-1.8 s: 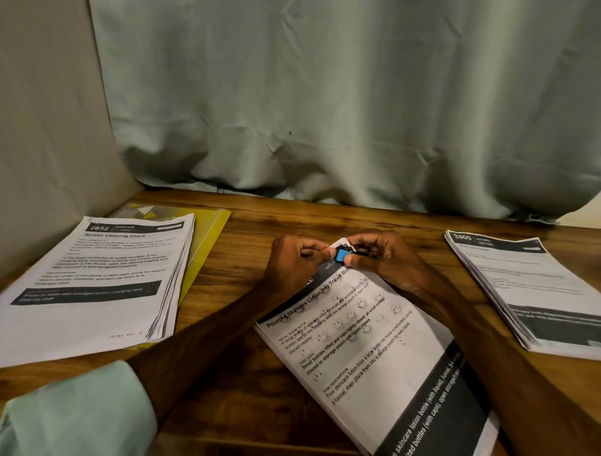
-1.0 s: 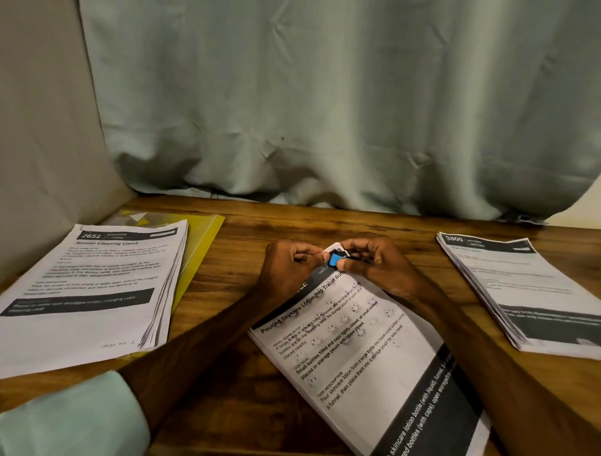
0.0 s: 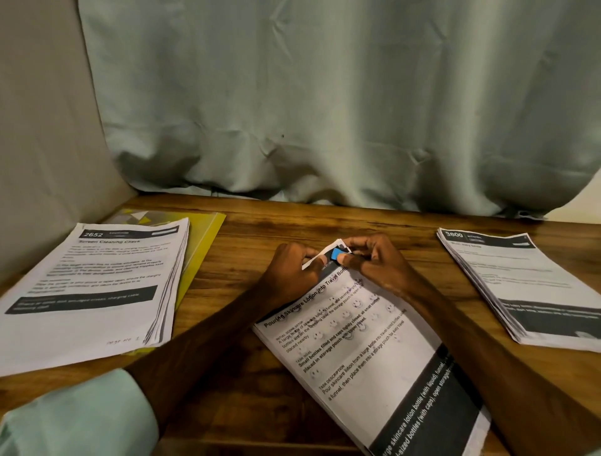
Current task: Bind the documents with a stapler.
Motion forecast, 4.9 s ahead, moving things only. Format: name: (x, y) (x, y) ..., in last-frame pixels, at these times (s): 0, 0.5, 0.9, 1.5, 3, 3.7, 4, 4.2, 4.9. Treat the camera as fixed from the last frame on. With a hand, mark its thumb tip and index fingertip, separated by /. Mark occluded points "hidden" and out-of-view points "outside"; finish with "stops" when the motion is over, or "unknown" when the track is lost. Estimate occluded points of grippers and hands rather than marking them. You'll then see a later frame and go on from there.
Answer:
small blue and metal stapler: (344, 254) (373, 242) (359, 240) (380, 234) hidden hidden hidden hidden (379, 269)
"Dressing Table" paper bundle: (372, 352) (370, 345) (369, 348) (370, 346) (356, 247) (327, 250) (343, 231) (396, 222) (519, 262)
left hand: (324, 254)/(325, 259) (318, 252)/(325, 260) (324, 253)/(328, 259) (325, 252)/(331, 263) (285, 209)/(278, 209) (290, 222)/(299, 226) (313, 209)/(323, 214) (372, 203)/(380, 205) (521, 300)/(501, 282)
right hand: (341, 258)/(334, 246) (372, 227)/(360, 230) (339, 257)/(338, 236) (365, 230)/(361, 241) (399, 224)/(391, 218) (390, 227)/(375, 233) (429, 260)/(418, 246) (504, 264)/(496, 245) outside

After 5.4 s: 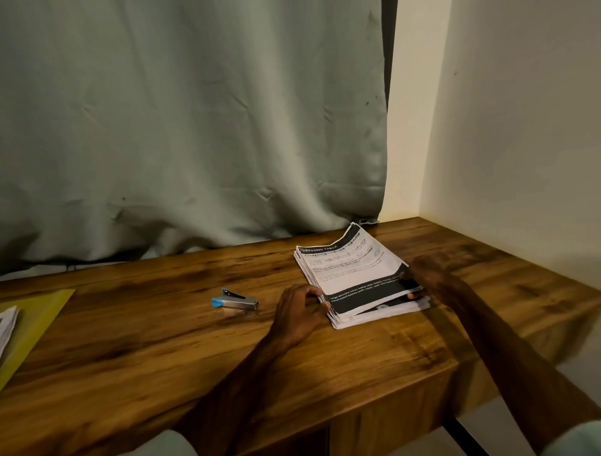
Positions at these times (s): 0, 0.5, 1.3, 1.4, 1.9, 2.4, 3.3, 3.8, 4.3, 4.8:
"Dressing Table" paper bundle: (355, 270) (354, 272) (350, 276) (348, 276) (339, 276) stops
"2652 Screen Cleaning Check" paper bundle: (6, 327) (6, 327) (6, 327) (6, 327) (6, 327) (6, 327) outside outside outside (144, 253)
left hand: (331, 305)/(324, 293) (326, 298)/(323, 281) (328, 300)/(328, 290) (329, 300)/(328, 290) (219, 305)/(222, 304) outside outside outside outside (95, 245)/(110, 246)
right hand: (401, 277)/(403, 276) (402, 280)/(398, 279) (400, 290)/(404, 273) (388, 288)/(388, 270) (219, 316)/(218, 317) (15, 378)/(20, 386) outside outside (71, 281)/(81, 269) (203, 252)/(207, 241)

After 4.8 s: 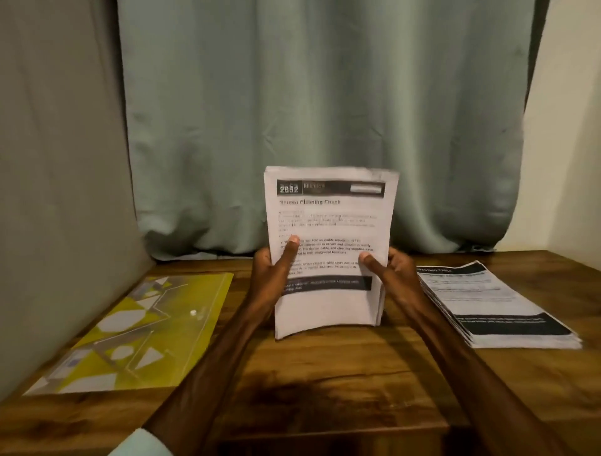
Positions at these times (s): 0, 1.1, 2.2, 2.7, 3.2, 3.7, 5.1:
"2652 Screen Cleaning Check" paper bundle: (329, 250) (331, 262) (350, 280) (353, 271) (337, 301) (357, 354) (367, 371)
left hand: (297, 240)/(302, 242) (257, 256)/(255, 245) (289, 256)/(290, 254) (288, 254)/(290, 251) (284, 261)/(287, 266) (309, 302)/(311, 305) (322, 279)/(317, 285)
right hand: (364, 256)/(364, 247) (385, 264)/(388, 253) (402, 264)/(411, 258) (407, 260)/(416, 252) (400, 253)/(400, 246) (341, 286)/(341, 291) (323, 294)/(330, 300)

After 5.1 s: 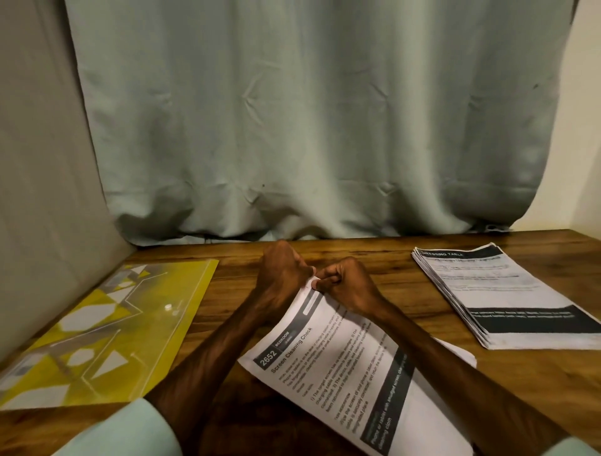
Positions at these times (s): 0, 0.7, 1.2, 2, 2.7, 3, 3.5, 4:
small blue and metal stapler: hidden hidden (350, 288) (337, 283) (335, 284) stops
"2652 Screen Cleaning Check" paper bundle: (362, 376) (364, 370) (362, 375) (363, 366) stops
left hand: (312, 268)/(307, 276) (314, 284)/(314, 282) (308, 292)/(309, 290) (313, 283)/(316, 281) stops
right hand: (314, 285)/(322, 292) (327, 273)/(325, 275) (348, 298)/(350, 294) (327, 287)/(318, 278) (328, 288)/(317, 279) (326, 290)/(315, 282) (325, 288)/(316, 280) (325, 284)/(317, 280)

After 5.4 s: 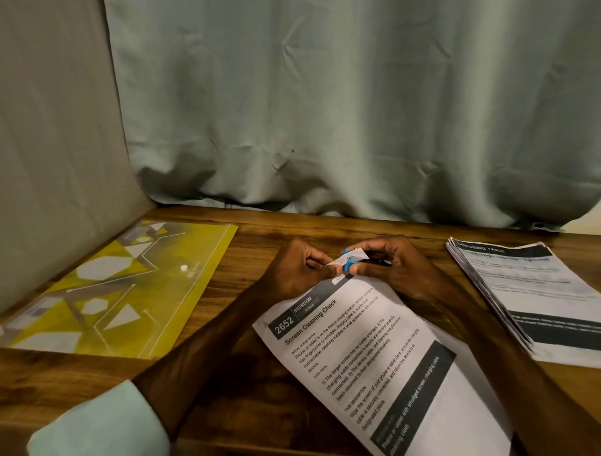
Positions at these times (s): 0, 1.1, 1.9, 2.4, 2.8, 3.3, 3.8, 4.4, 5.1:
small blue and metal stapler: (358, 262) (372, 246) (422, 242) (416, 258) (400, 260) (406, 264) (412, 269) stops
"2652 Screen Cleaning Check" paper bundle: (386, 356) (385, 358) (377, 307) (328, 274) (334, 283) (357, 286) (504, 253) (528, 292) (528, 292)
left hand: (338, 269)/(340, 266) (339, 273)/(339, 274) (317, 253)/(317, 245) (299, 241)/(301, 231) (304, 246)/(306, 237) (327, 248)/(329, 239) (462, 243)/(466, 240) (498, 276)/(494, 259) (426, 274)/(433, 272)
right hand: (352, 268)/(345, 253) (352, 262)/(353, 239) (397, 252)/(395, 249) (406, 236)/(401, 255) (399, 265)/(401, 265) (432, 230)/(409, 252) (582, 258)/(573, 253) (584, 302)/(590, 295) (460, 277)/(458, 279)

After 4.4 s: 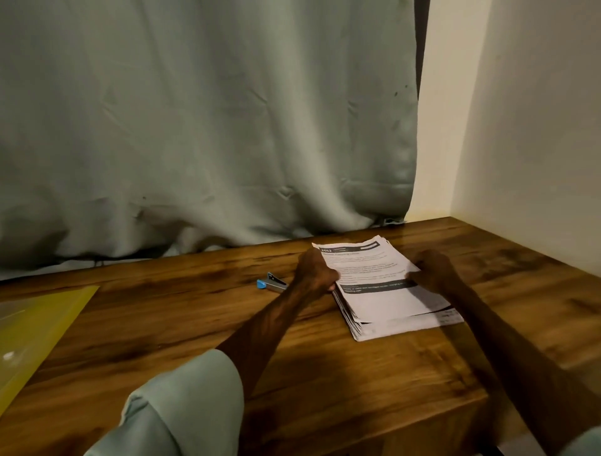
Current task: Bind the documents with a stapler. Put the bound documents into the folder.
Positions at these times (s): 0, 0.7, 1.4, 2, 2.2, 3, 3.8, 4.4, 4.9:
yellow patterned plastic folder: (28, 334) (28, 334) outside (122, 374) (112, 376) (114, 371) (114, 362) (115, 341) (107, 344)
left hand: (338, 275)/(336, 261) (275, 290)/(279, 288) (37, 362)/(5, 362) (152, 342)/(169, 335) (164, 349)/(169, 332) (178, 346)/(160, 319) (162, 337)/(158, 301) (112, 299)/(142, 280) (135, 302)/(145, 280)
right hand: (407, 279)/(411, 271) (299, 286)/(297, 288) (65, 376)/(58, 375) (166, 329)/(166, 340) (161, 348)/(167, 335) (209, 344)/(197, 342) (211, 347)/(202, 334) (126, 371)/(134, 353) (186, 317)/(176, 311)

